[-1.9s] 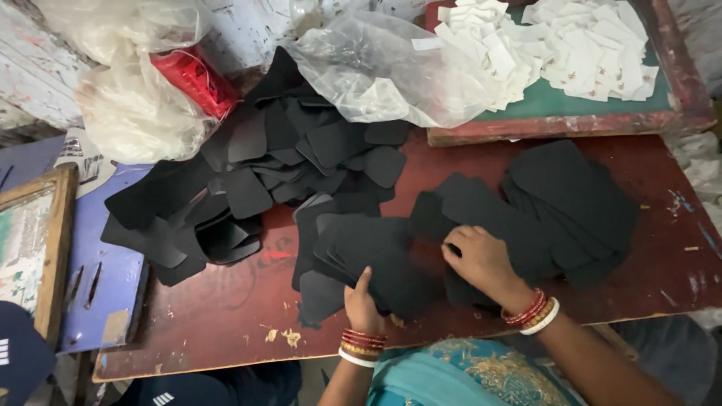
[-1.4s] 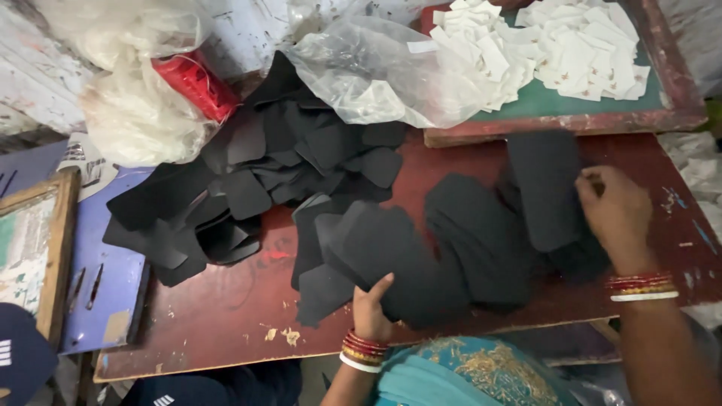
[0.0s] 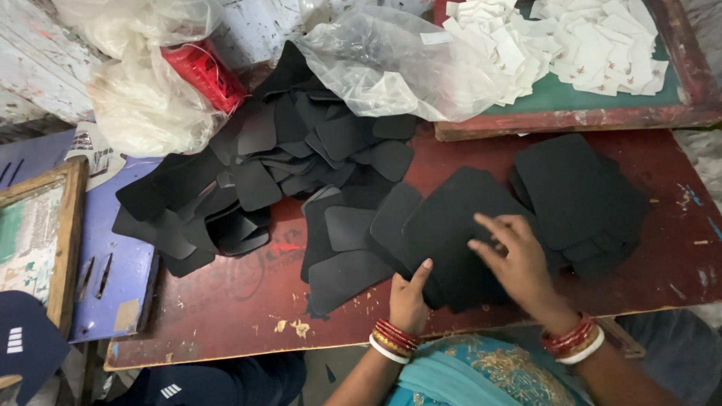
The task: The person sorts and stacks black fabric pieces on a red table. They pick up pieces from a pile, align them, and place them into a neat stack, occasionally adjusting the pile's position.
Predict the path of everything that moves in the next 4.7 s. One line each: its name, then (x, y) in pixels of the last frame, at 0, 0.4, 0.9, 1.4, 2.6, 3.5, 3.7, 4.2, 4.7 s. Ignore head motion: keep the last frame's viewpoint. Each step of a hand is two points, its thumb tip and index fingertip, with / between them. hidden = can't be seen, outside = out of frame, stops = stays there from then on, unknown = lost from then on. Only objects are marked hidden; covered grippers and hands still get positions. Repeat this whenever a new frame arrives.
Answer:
bunch of black fabric pieces: (434, 242) (415, 240) (421, 249) (438, 246) (445, 247) (425, 249) (429, 244) (570, 190) (566, 183)
left hand: (426, 263)/(428, 248) (430, 261)/(433, 253) (411, 267)/(397, 252) (432, 264)/(430, 254) (434, 262)/(439, 280) (422, 267)/(416, 255) (439, 274)/(432, 259) (431, 274)/(426, 257) (406, 283)/(404, 274)
right hand: (470, 251)/(476, 230) (448, 263)/(449, 254) (491, 234)/(498, 224) (518, 230)/(524, 215) (474, 248)/(483, 227) (472, 253)/(480, 236) (473, 246)/(478, 241) (569, 206)/(574, 193) (528, 209)/(521, 183)

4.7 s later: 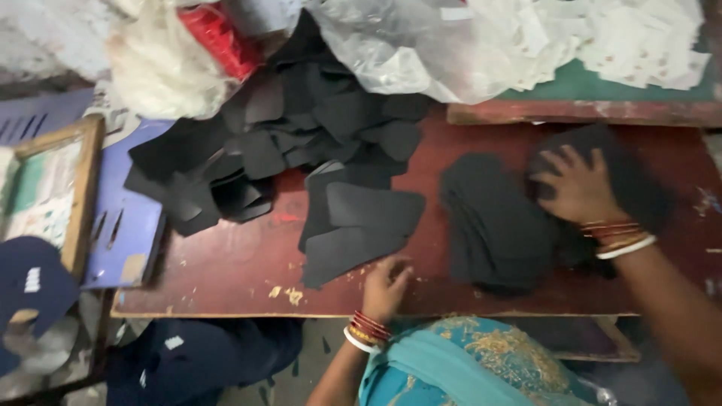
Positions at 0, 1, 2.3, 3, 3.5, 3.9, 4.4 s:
dark grey fabric panel: (350, 253) (357, 228) (369, 239) (425, 238) (473, 236) (459, 235) (672, 147)
dark grey fabric panel: (375, 210) (335, 210) (352, 220) (415, 227) (477, 221) (466, 218) (674, 140)
left hand: (409, 269)/(408, 261) (340, 238)/(351, 227) (379, 238)/(380, 231) (444, 261)/(434, 230) (452, 254)/(444, 219) (415, 242)/(425, 235) (371, 249)/(371, 237)
right hand: (542, 205)/(538, 177) (412, 218)/(399, 215) (446, 240)/(441, 228) (436, 261)/(437, 233) (486, 238)/(483, 239) (513, 220)/(514, 199) (667, 180)/(673, 183)

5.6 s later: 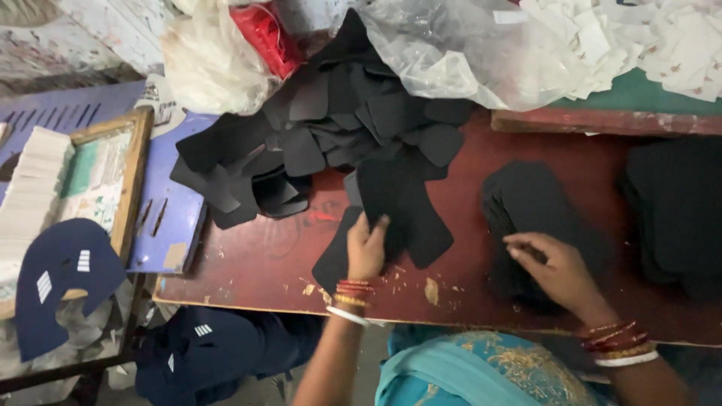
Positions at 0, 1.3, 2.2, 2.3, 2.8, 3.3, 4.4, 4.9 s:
black fabric panel: (352, 246) (382, 244) (509, 290) (541, 262) (559, 238) (559, 238) (559, 238) hidden
black fabric panel: (415, 220) (415, 220) (415, 220) (415, 220) (421, 217) (433, 216) (693, 214) (693, 214)
thin bunch of dark grey fabric panels: (352, 187) (352, 187) (352, 187) (352, 187) (352, 187) (352, 187) (377, 207) (392, 218)
left hand: (386, 221)/(388, 218) (379, 263)/(378, 237) (486, 263)/(480, 253) (430, 221)/(418, 217) (415, 214)/(405, 188) (419, 238)/(421, 203) (360, 212)/(329, 205) (389, 214)/(381, 207)
right hand: (515, 253)/(509, 239) (521, 246)/(516, 226) (531, 290)/(509, 261) (554, 270)/(553, 240) (578, 241)/(593, 201) (541, 249)/(541, 211) outside (528, 234)/(527, 219)

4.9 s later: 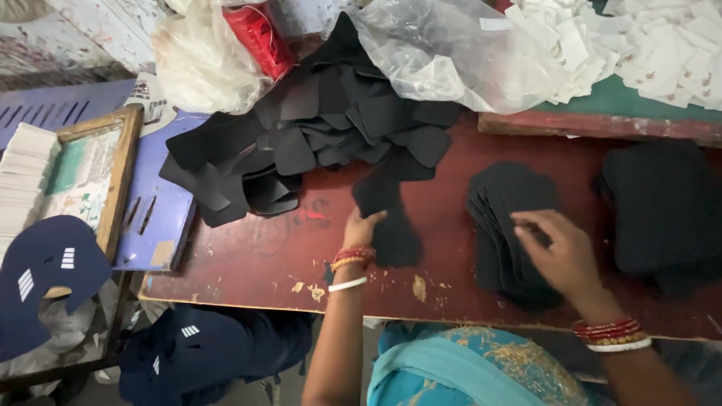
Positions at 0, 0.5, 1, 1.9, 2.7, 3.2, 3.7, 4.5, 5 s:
thin bunch of dark grey fabric panels: (386, 217) (441, 246) (461, 241) (476, 239) (481, 231) (494, 243) (469, 245) (682, 222) (682, 222)
left hand: (383, 213)/(374, 206) (439, 232)/(438, 224) (384, 230)/(446, 233) (462, 243)/(494, 242) (455, 240)/(461, 233) (466, 248)/(473, 258) (451, 251)/(454, 248) (446, 243)/(451, 234) (445, 177)/(440, 154)
right hand: (519, 231)/(518, 216) (456, 245)/(444, 224) (486, 229)/(484, 222) (503, 254)/(516, 244) (532, 255)/(543, 249) (546, 255)/(549, 254) (524, 261)/(524, 246) outside outside

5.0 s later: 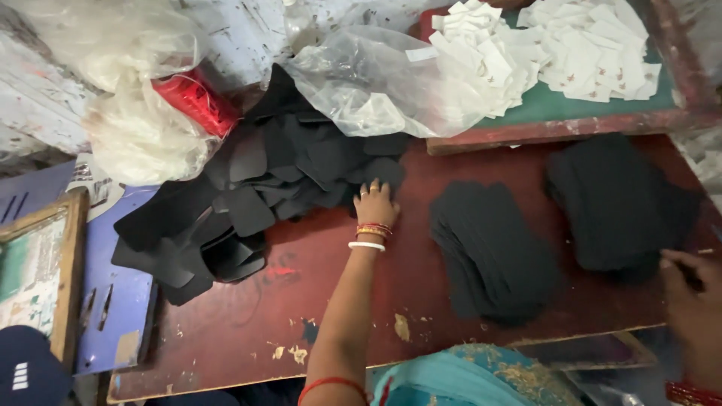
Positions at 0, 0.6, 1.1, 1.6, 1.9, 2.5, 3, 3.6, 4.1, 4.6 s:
dark grey fabric panel: (381, 176) (378, 264) (431, 218) (469, 237) (469, 237) (469, 237) hidden hidden hidden hidden
black fabric panel: (367, 198) (355, 263) (355, 263) (365, 260) (363, 256) (364, 250) (476, 257) (472, 244) stops
curled black fabric panel: (231, 255) (231, 255) (231, 255) (231, 255) (231, 255) (231, 255) (231, 255) (231, 255) (225, 261) (342, 284)
left hand: (393, 205)/(384, 183) (302, 298)/(299, 285) (322, 268)/(304, 256) (336, 248)/(325, 235) (331, 241)/(322, 230) (332, 230)/(324, 226) (486, 336)/(483, 336) (381, 281)/(372, 267) (229, 249)/(196, 217) (347, 303)/(341, 282)
right hand: (663, 266)/(672, 258) (399, 270)/(389, 255) (435, 225)/(441, 211) (489, 244)/(488, 231) (479, 244)/(476, 235) (532, 244)/(527, 234) (489, 276)/(476, 263) (532, 226)/(543, 198) (528, 239)/(530, 227) (464, 263)/(458, 254)

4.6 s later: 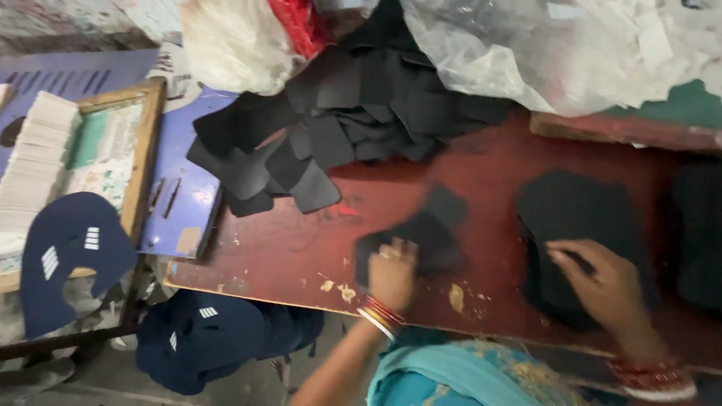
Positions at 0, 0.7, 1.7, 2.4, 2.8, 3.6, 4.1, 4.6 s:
curled black fabric panel: (406, 242) (419, 223) (538, 250) (555, 295) (569, 237) (594, 261) hidden hidden
black fabric panel: (440, 217) (499, 239) stops
dark grey fabric panel: (400, 257) (489, 309) (489, 309) (489, 309) (489, 309) (546, 298) (647, 291) (667, 277)
left hand: (405, 262)/(403, 239) (419, 242)/(427, 213) (491, 248)/(443, 207) (536, 266)/(535, 247) (411, 243)/(388, 223) (464, 258)/(462, 240) (492, 257)/(516, 211) (555, 257)/(561, 242)
right hand: (560, 258)/(554, 247) (575, 263)/(569, 251) (593, 269)/(605, 220) (570, 282)/(585, 270) (575, 229)/(571, 210) (562, 254)/(560, 245) (551, 245)/(548, 249) (571, 261)/(603, 228)

